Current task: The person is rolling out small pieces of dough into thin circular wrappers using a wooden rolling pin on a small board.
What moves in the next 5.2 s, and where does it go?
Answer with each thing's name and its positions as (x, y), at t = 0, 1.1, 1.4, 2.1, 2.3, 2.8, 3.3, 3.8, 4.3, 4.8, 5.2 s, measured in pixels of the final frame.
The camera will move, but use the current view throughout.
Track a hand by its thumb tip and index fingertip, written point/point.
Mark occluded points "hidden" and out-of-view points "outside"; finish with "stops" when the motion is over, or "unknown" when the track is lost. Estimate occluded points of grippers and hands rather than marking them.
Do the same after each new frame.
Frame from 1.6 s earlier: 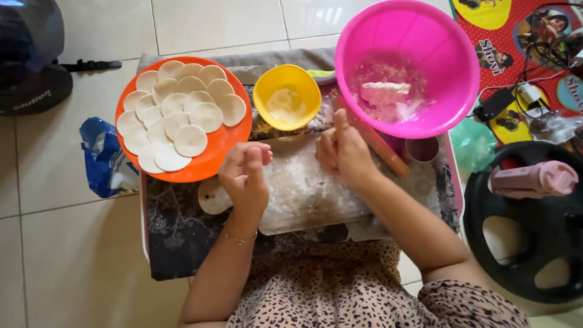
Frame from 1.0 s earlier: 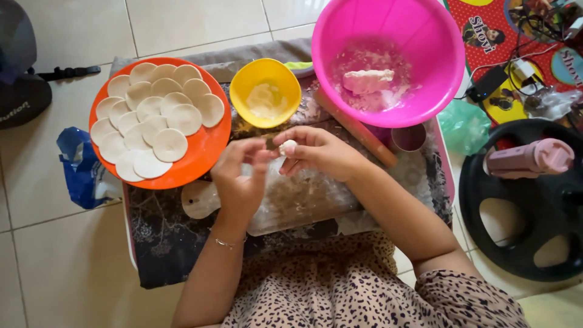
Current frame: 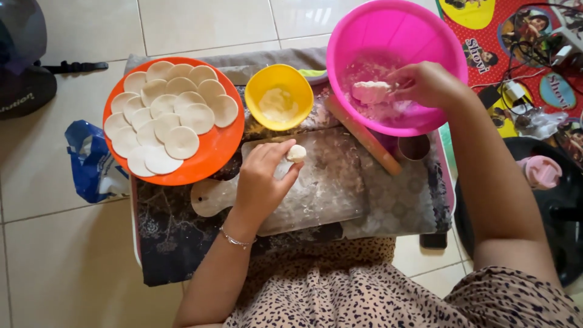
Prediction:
small white dough ball: (296, 153) (290, 149) (275, 141) (259, 166) (263, 172) (260, 177) (267, 167) (273, 158) (252, 172) (261, 168) (267, 165)
tiny scrap of white dough: hidden hidden hidden (322, 141) (273, 170) hidden hidden hidden hidden hidden hidden
wooden rolling pin: (363, 135) (363, 135) (363, 135) (363, 135) (363, 135) (363, 135) (363, 135) (358, 135) (357, 133) (374, 156) (379, 173)
left hand: (299, 164)/(293, 141) (295, 162)/(289, 136) (274, 148)/(275, 131) (263, 145)/(276, 130) (266, 154)/(283, 132) (253, 137)/(292, 142) (232, 132)/(257, 166) (264, 142)/(277, 139) (238, 131)/(260, 165) (245, 135)/(263, 155) (254, 150)/(267, 146)
right hand: (394, 101)/(391, 84) (396, 91)/(396, 93) (399, 93)/(401, 93) (331, 153)/(327, 128) (276, 176)/(275, 162) (261, 176)/(255, 172) (324, 164)/(310, 150) (356, 127)/(368, 125) (367, 160)/(374, 147) (376, 182)/(387, 158) (391, 174)/(392, 164)

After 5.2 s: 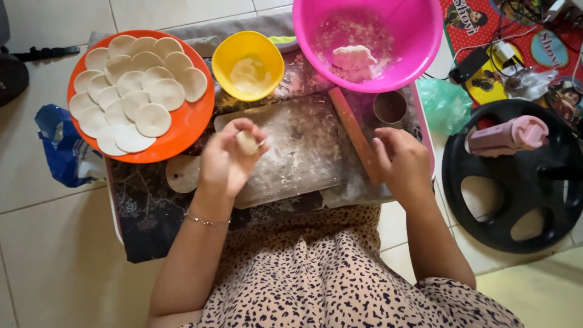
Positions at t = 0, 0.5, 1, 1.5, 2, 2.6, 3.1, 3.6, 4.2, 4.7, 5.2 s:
small white dough ball: (247, 142) (263, 133) (279, 124) (295, 114) hidden hidden hidden hidden hidden hidden hidden
left hand: (232, 127)/(246, 122) (233, 100)/(264, 91) (244, 109)/(265, 108) (244, 117)/(261, 120) (236, 112)/(253, 122) (236, 114)/(253, 124) (235, 114)/(252, 123) (235, 114)/(252, 125) (234, 113)/(252, 124) (243, 115)/(253, 123) (287, 130)/(278, 118)
right hand: (376, 144)/(376, 134) (256, 130)/(251, 97) (334, 68)/(323, 115) (286, 123)/(289, 109) (286, 106)/(275, 111) (295, 88)/(303, 132) (287, 105)/(283, 120) (330, 76)/(319, 121) (282, 113)/(284, 119) (317, 80)/(313, 128) (311, 92)/(268, 92)

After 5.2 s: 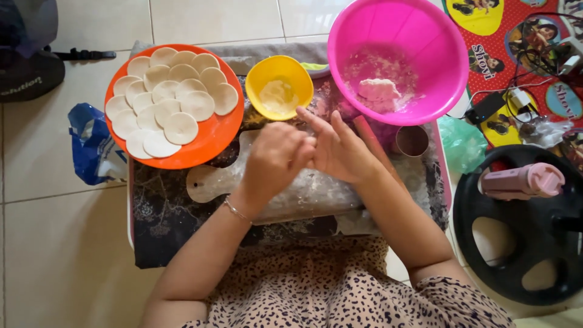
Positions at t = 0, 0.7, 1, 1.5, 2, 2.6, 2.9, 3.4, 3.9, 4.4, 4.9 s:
small white dough ball: hidden (266, 131) (252, 133) (251, 134) (251, 135) (272, 143) (283, 147) (312, 138) (323, 137) (333, 136) (326, 141)
left hand: (316, 143)/(308, 132) (259, 116)/(261, 111) (246, 106)/(251, 112) (203, 108)/(229, 148) (250, 112)/(252, 121) (219, 108)/(240, 150) (271, 120)/(293, 118) (252, 115)/(286, 102) (252, 118)/(280, 116) stops
right hand: (340, 111)/(297, 108) (337, 103)/(301, 107) (342, 101)/(303, 111) (343, 100)/(304, 117) (334, 106)/(302, 120) (323, 113)/(302, 124) (290, 151)/(291, 129) (309, 140)/(303, 129) (356, 100)/(342, 140) (341, 100)/(325, 137) (318, 112)/(322, 144)

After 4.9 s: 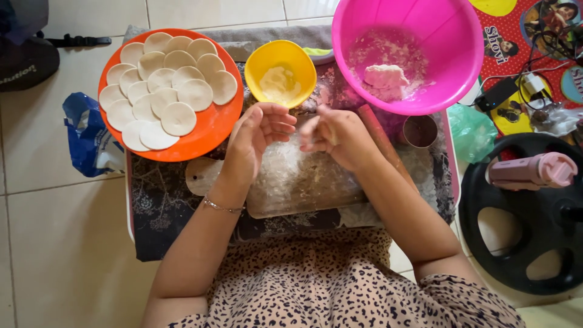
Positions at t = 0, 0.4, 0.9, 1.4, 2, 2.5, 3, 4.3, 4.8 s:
small white dough ball: (331, 133) (324, 131) (317, 129) (322, 129) (328, 130) hidden hidden (345, 118) hidden
left hand: (254, 108)/(283, 109) (254, 106)/(283, 109) (254, 108)/(282, 110) (254, 107)/(282, 108) (251, 107)/(279, 109) (281, 106)/(286, 90) (297, 83)/(284, 77) (288, 113)/(271, 113) (270, 78)/(278, 73)
right hand: (323, 103)/(326, 136) (363, 91)/(346, 136) (315, 119)/(309, 112) (350, 89)/(350, 133) (321, 114)/(313, 113) (341, 93)/(335, 114) (348, 86)/(349, 121) (346, 86)/(343, 118) (327, 101)/(333, 122)

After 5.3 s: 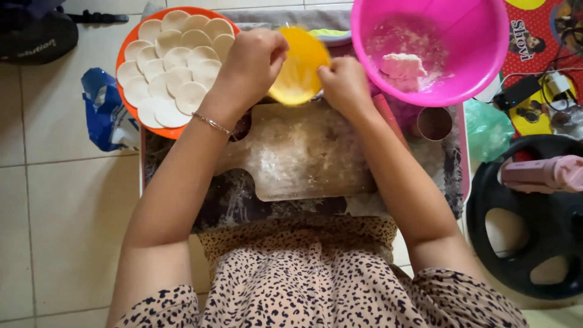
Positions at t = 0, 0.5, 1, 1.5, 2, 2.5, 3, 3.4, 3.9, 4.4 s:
small yellow flour bowl: (295, 66) (292, 65) (296, 51) (298, 52) (291, 52) (290, 62) (285, 70) (291, 58) (290, 64) (290, 64)
left hand: (281, 53)/(282, 50) (281, 52)/(288, 44) (294, 64)/(302, 53) (288, 54)/(293, 48) (294, 88)/(297, 79) (288, 99)/(293, 95) (288, 93)/(293, 94) (288, 78)/(294, 73) (344, 156)/(352, 155) (295, 150)/(300, 159)
right hand: (324, 70)/(327, 78) (321, 75)/(325, 83) (332, 65)/(333, 77) (329, 66)/(329, 72) (326, 65)/(327, 74) (326, 65)/(327, 78) (320, 69)/(325, 79) (315, 54)/(328, 81) (406, 113)/(396, 143) (406, 125)/(396, 144)

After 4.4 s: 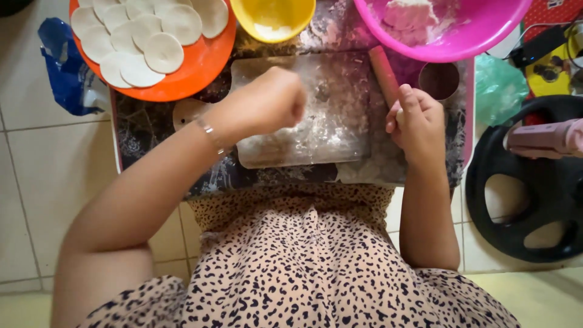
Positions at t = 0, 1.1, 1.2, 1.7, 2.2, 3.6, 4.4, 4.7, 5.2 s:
small white dough ball: (400, 118) (407, 125) (407, 125) (411, 129) (411, 129) (298, 84) (270, 79) (258, 85) (288, 75)
left hand: (286, 115)/(292, 125) (341, 166)/(318, 114) (345, 171)/(323, 116) (345, 187)/(320, 114) (331, 192)/(314, 123) (275, 54)/(304, 58) (276, 48)/(280, 52) (242, 25)/(263, 69) (285, 57)/(291, 57)
right hand: (409, 88)/(397, 110) (425, 93)/(404, 118) (427, 94)/(405, 118) (429, 96)/(405, 120) (427, 97)/(405, 120) (289, 101)/(299, 65) (314, 63)/(311, 39) (317, 61)/(315, 40) (318, 56)/(320, 35)

